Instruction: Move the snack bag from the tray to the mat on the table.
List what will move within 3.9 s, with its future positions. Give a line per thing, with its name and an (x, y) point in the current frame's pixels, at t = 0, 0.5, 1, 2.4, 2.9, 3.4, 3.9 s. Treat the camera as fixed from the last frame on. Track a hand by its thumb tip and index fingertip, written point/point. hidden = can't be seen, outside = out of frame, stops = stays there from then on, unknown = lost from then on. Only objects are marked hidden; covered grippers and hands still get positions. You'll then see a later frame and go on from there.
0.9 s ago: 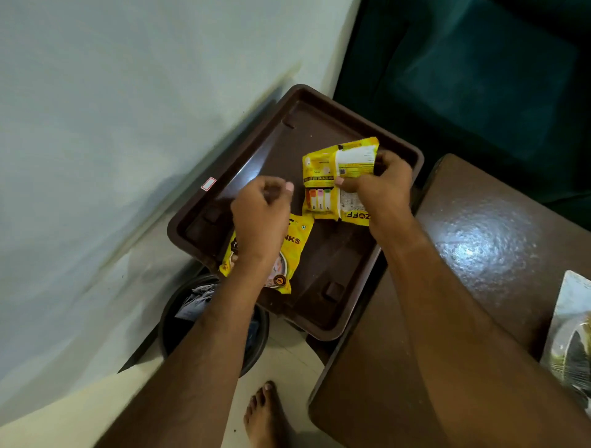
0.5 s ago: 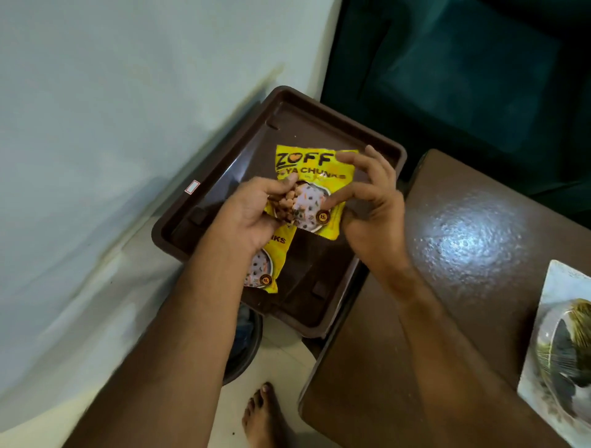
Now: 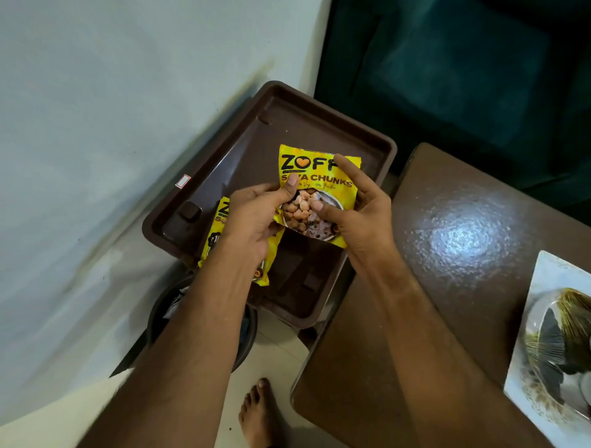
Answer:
yellow Zoff soya chunks bag: (317, 194) (321, 197) (324, 198) (498, 259) outside outside outside
yellow Zoff soya chunks bag: (241, 241) (241, 241) (241, 241) (390, 248) outside outside (577, 340)
left hand: (301, 180)/(297, 187) (313, 206)/(294, 185) (264, 197)/(249, 181) (408, 265)/(377, 226) outside/(558, 290) outside (575, 329)/(563, 313)
right hand: (311, 208)/(334, 161) (326, 197)/(337, 169) (318, 207)/(344, 174) (507, 278)/(508, 238) outside outside outside

